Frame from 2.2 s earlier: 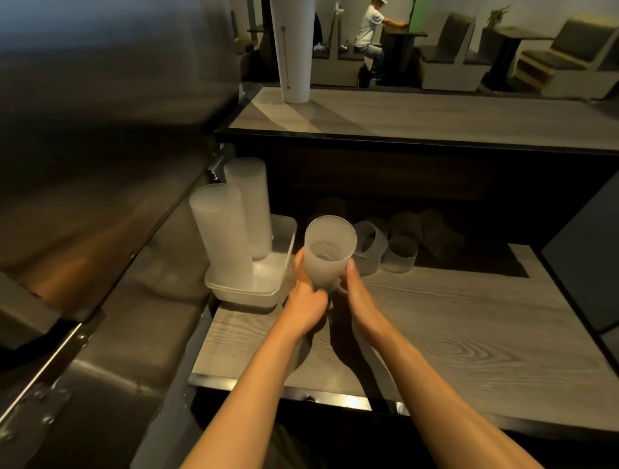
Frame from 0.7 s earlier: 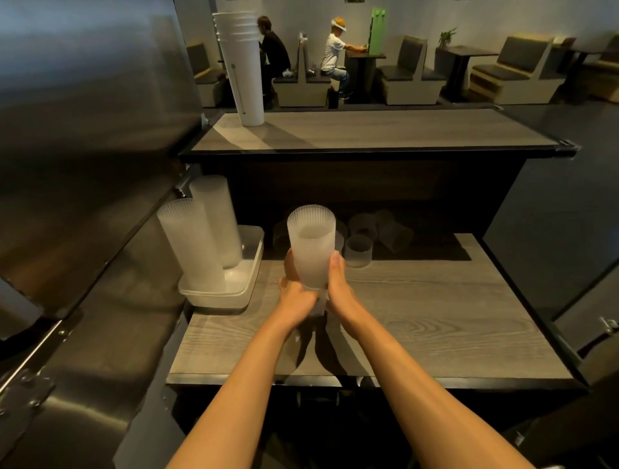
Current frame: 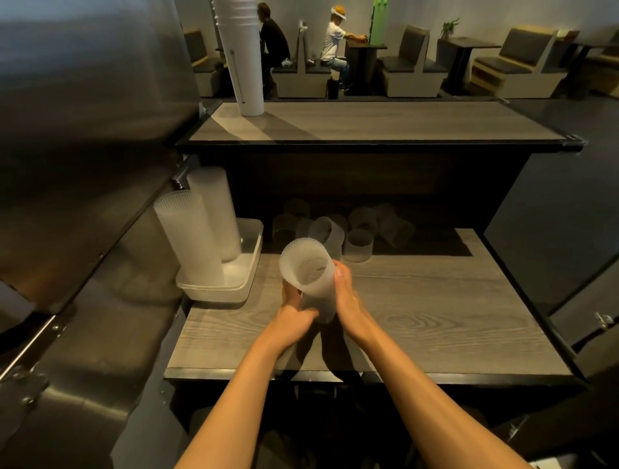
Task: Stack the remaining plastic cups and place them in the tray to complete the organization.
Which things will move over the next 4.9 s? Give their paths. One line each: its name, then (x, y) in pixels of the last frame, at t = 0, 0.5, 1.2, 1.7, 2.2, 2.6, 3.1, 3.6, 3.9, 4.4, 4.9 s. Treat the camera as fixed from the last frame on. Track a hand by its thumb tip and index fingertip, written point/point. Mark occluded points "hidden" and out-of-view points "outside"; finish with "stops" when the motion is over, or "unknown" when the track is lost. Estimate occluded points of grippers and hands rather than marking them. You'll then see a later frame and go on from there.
stack of ribbed translucent plastic cups: (310, 277) (303, 283) (306, 263) (302, 221) (326, 220) (326, 227) (333, 230) (332, 245) (326, 242) (325, 238) (330, 236)
left hand: (317, 312)/(303, 281) (311, 318)/(302, 302) (307, 272)/(298, 259) (305, 230)/(300, 216) (320, 236)/(313, 213) (321, 240)/(316, 223) (323, 245)/(317, 220) (321, 261)/(321, 235) (316, 251)/(318, 238) (310, 245)/(322, 249) (313, 243)/(314, 238)
right hand: (331, 267)/(325, 260) (331, 276)/(322, 280) (318, 279)/(314, 251) (301, 248)/(318, 210) (312, 246)/(330, 212) (313, 253)/(327, 216) (315, 254)/(329, 226) (321, 274)/(329, 245) (342, 250)/(331, 245) (345, 238)/(334, 241) (348, 239)/(337, 234)

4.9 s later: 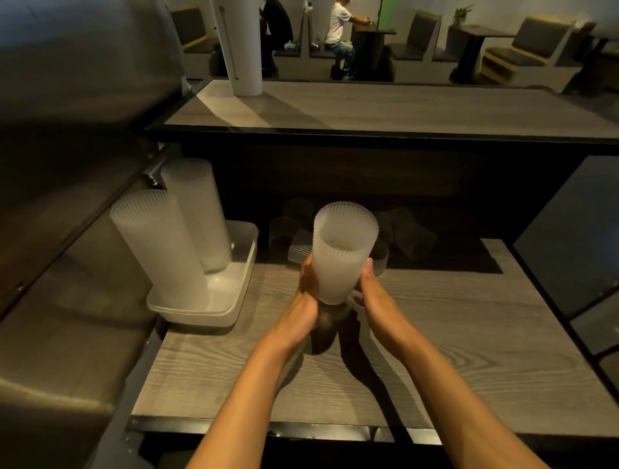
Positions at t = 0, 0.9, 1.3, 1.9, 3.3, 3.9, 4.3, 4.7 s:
stack of ribbed translucent plastic cups: (341, 252) (335, 280) (344, 257) (355, 284) (340, 303) (303, 208) (300, 222) (316, 222)
left hand: (321, 264)/(320, 253) (318, 291)/(316, 270) (321, 268)/(324, 256) (333, 296)/(339, 275) (316, 301)/(326, 292) (273, 218)/(281, 197) (271, 223)/(280, 216) (297, 227)/(307, 225)
right hand: (365, 259)/(349, 248) (362, 280)/(345, 267) (373, 261)/(353, 252) (384, 288)/(370, 271) (362, 306)/(345, 302) (317, 223)/(312, 208) (311, 233)/(303, 227) (337, 222)/(328, 225)

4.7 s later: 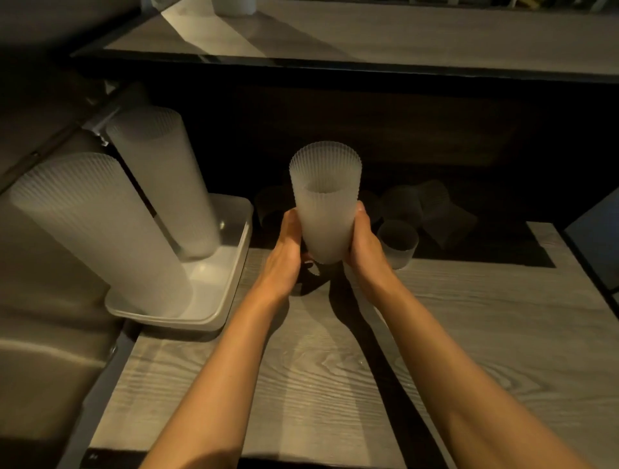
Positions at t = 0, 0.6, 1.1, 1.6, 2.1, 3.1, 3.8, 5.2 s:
stack of ribbed translucent plastic cups: (327, 201) (330, 204) (359, 238) (373, 236) (349, 188) (355, 247) (303, 141) (323, 228)
left hand: (301, 209)/(314, 205) (309, 210)/(312, 198) (320, 245)/(340, 227) (335, 238)/(349, 213) (317, 216)/(322, 182) (311, 250)/(324, 235) (251, 151)/(256, 154) (282, 252)/(299, 237)
right hand: (355, 202)/(341, 203) (353, 203)/(339, 207) (379, 240)/(350, 235) (414, 227)/(385, 222) (384, 188)/(352, 200) (336, 278)/(332, 253) (277, 182)/(283, 163) (320, 279)/(322, 217)

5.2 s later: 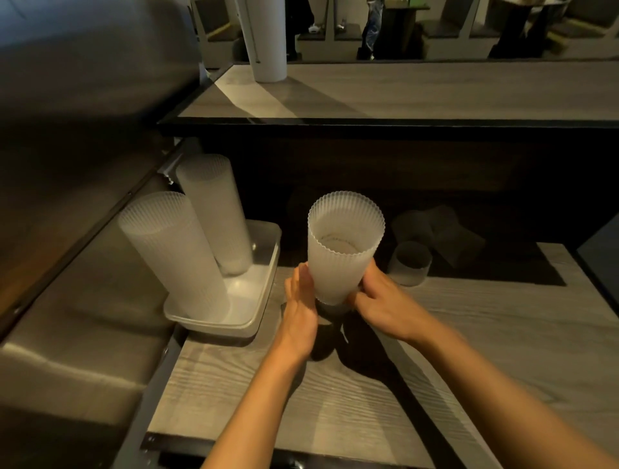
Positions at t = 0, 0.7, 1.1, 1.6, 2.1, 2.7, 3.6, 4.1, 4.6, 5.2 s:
stack of ribbed translucent plastic cups: (342, 248) (329, 284) (346, 280) (343, 275) (344, 273) (440, 203) (460, 235) (444, 279) (467, 287) (511, 277)
ribbed translucent plastic cup: (409, 264) (409, 264) (409, 264) (409, 264) (409, 264) (413, 274) (421, 293) (427, 322) (434, 354) (461, 363)
left hand: (310, 266)/(323, 255) (334, 295)/(334, 290) (320, 298)/(329, 283) (324, 303)/(325, 290) (321, 313)/(310, 291) (405, 222)/(418, 216) (413, 239)/(418, 220) (409, 289)/(409, 265) (434, 301)/(439, 279) (445, 275)/(467, 255)
right hand: (341, 291)/(341, 238) (345, 315)/(344, 270) (343, 323)/(348, 278) (351, 324)/(360, 280) (349, 322)/(360, 277) (426, 255)/(443, 214) (419, 271)/(442, 231) (414, 321)/(425, 275) (437, 342)/(467, 283) (476, 322)/(482, 272)

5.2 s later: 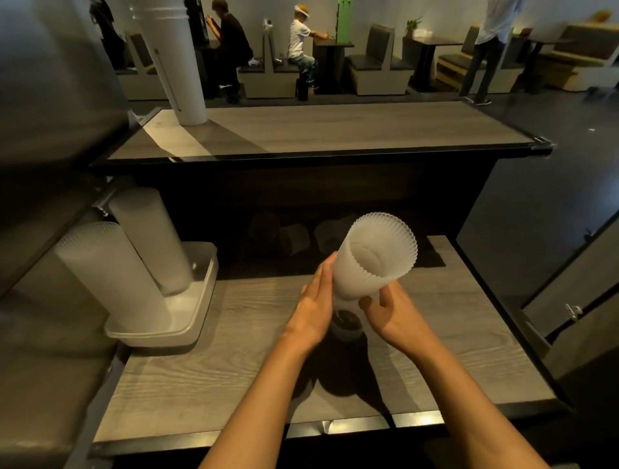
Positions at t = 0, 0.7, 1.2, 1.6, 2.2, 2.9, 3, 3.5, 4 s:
stack of ribbed translucent plastic cups: (370, 257) (359, 294) (418, 259) (410, 252) (406, 249) (413, 245) (419, 234) (388, 214) (387, 213)
left hand: (327, 262)/(339, 245) (337, 298)/(347, 296) (384, 250)/(391, 244) (375, 240)/(381, 237) (370, 244)/(374, 236) (373, 245)/(377, 234) (383, 234)/(386, 220) (376, 221)/(371, 214) (362, 231)/(363, 234)
right hand: (352, 293)/(358, 257) (366, 319)/(366, 287) (405, 276)/(408, 267) (391, 262)/(391, 257) (395, 264)/(399, 257) (399, 270)/(403, 264) (406, 255)/(415, 251) (388, 226)/(392, 211) (387, 238)/(386, 229)

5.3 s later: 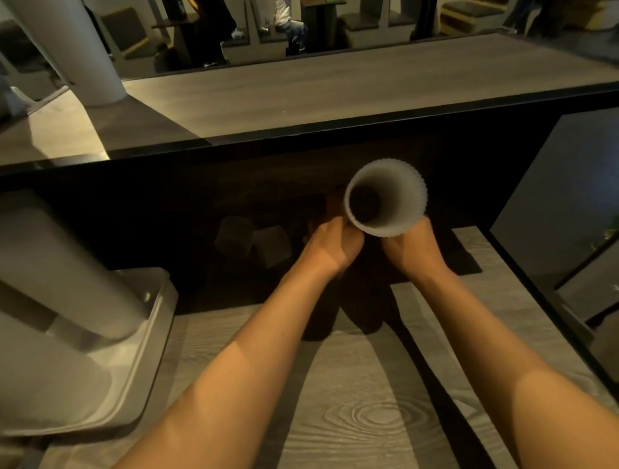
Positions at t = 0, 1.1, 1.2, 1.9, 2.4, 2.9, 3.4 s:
stack of ribbed translucent plastic cups: (383, 199) (364, 221) (366, 224) (356, 254) (348, 259) (296, 277) (247, 241)
left hand: (362, 217)/(366, 221) (351, 245)/(339, 224) (350, 247)/(338, 223) (335, 287)/(325, 249) (316, 281)/(310, 257) (263, 281)/(259, 260) (221, 254)/(226, 248)
right hand: (374, 227)/(369, 208) (346, 242)/(360, 216) (348, 243)/(360, 218) (351, 293)/(352, 247) (352, 291)/(355, 255) (287, 300)/(282, 288) (253, 272)/(249, 264)

